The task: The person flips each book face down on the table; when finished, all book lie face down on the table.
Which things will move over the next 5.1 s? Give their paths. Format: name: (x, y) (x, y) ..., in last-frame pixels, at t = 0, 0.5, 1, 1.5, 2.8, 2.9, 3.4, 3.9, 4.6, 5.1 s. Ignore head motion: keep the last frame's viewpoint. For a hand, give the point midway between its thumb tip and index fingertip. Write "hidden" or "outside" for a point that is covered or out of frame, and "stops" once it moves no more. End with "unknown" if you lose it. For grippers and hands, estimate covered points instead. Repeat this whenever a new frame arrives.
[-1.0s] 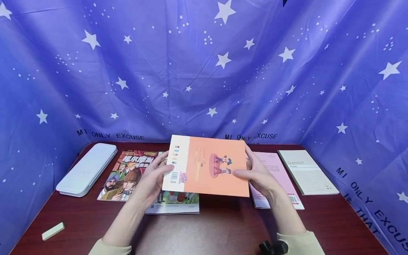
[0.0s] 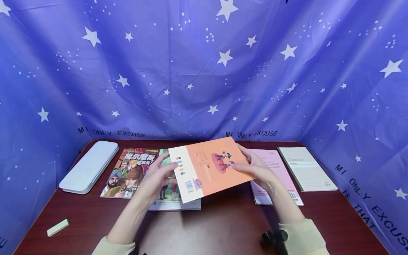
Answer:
orange book with white strip: (209, 168) (209, 168) (216, 171) (220, 172) (224, 174) (224, 174) (225, 174) (222, 177) stops
green illustrated book: (170, 186) (170, 186) (170, 186) (170, 186) (170, 186) (170, 186) (170, 186) (170, 186) (170, 186) (173, 178)
left hand: (178, 158) (181, 166) (192, 176) (200, 186) (210, 195) (209, 194) (208, 192) (197, 186) (165, 186) (148, 194)
right hand: (236, 154) (234, 152) (235, 150) (232, 149) (227, 153) (227, 152) (228, 153) (214, 149) (188, 155) (187, 159)

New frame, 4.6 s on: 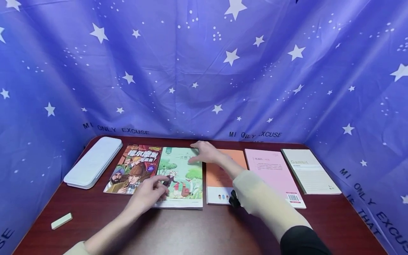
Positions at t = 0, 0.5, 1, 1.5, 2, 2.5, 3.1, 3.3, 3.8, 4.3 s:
green illustrated book: (180, 176) (179, 178) (178, 182) (178, 183) (179, 184) (180, 184) (181, 185) (181, 185) (182, 184) (184, 181)
left hand: (168, 185) (151, 192) (149, 196) (149, 196) (150, 193) (150, 194) (151, 195) (154, 196) (155, 200) (155, 190)
right hand: (192, 154) (190, 158) (190, 162) (191, 163) (192, 163) (192, 164) (191, 164) (192, 163) (192, 162) (200, 157)

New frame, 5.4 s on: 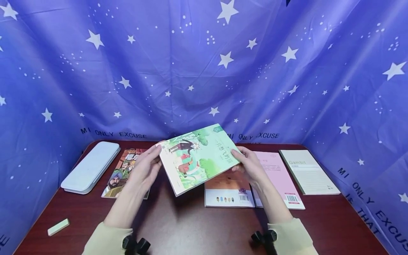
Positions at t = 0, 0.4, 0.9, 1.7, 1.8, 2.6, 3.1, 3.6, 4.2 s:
green illustrated book: (198, 157) (206, 152) (206, 151) (208, 145) (208, 144) (208, 142) (206, 143) (207, 147) (208, 149)
right hand: (234, 150) (244, 149) (244, 149) (245, 148) (245, 148) (247, 143) (251, 142) stops

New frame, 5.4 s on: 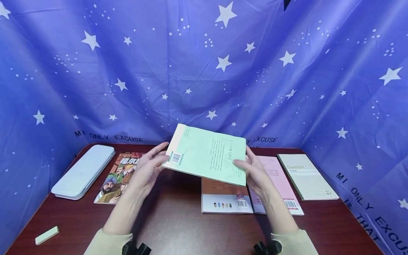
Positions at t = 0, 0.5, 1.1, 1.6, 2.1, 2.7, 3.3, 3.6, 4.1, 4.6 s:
green illustrated book: (206, 154) (204, 155) (204, 155) (198, 161) (194, 164) (185, 170) (179, 174) (176, 175) (175, 177) (175, 179)
left hand: (170, 150) (171, 151) (172, 154) (166, 149) (161, 155) (158, 167) (154, 182) (153, 191) (152, 197) (153, 199)
right hand: (240, 151) (237, 154) (237, 153) (230, 156) (225, 155) (214, 152) (203, 151) (196, 151) (190, 155) (189, 157)

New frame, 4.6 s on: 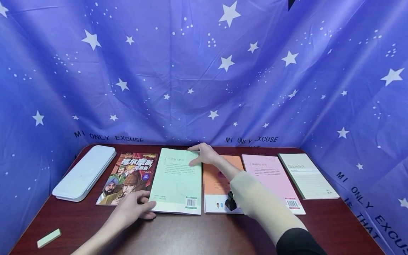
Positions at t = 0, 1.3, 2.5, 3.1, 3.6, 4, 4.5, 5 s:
left hand: (155, 200) (150, 201) (106, 197) (104, 197) (103, 202) (104, 205) (103, 206) (99, 201)
right hand: (190, 158) (188, 158) (143, 165) (142, 168) (142, 171) (141, 172) (141, 169) (143, 159)

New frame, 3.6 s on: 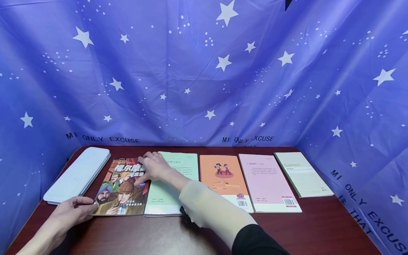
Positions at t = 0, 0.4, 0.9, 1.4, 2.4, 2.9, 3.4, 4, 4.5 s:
Sherlock Holmes comic book: (122, 186) (121, 185) (121, 184) (121, 183) (139, 176) (166, 170) (196, 164) (209, 159) (210, 155)
left hand: (98, 206) (99, 209) (98, 210) (93, 204) (112, 177) (137, 160) (165, 153) (176, 151) (174, 151)
right hand: (138, 172) (137, 174) (137, 171) (139, 160) (169, 156) (197, 158) (230, 157) (243, 155) (244, 154)

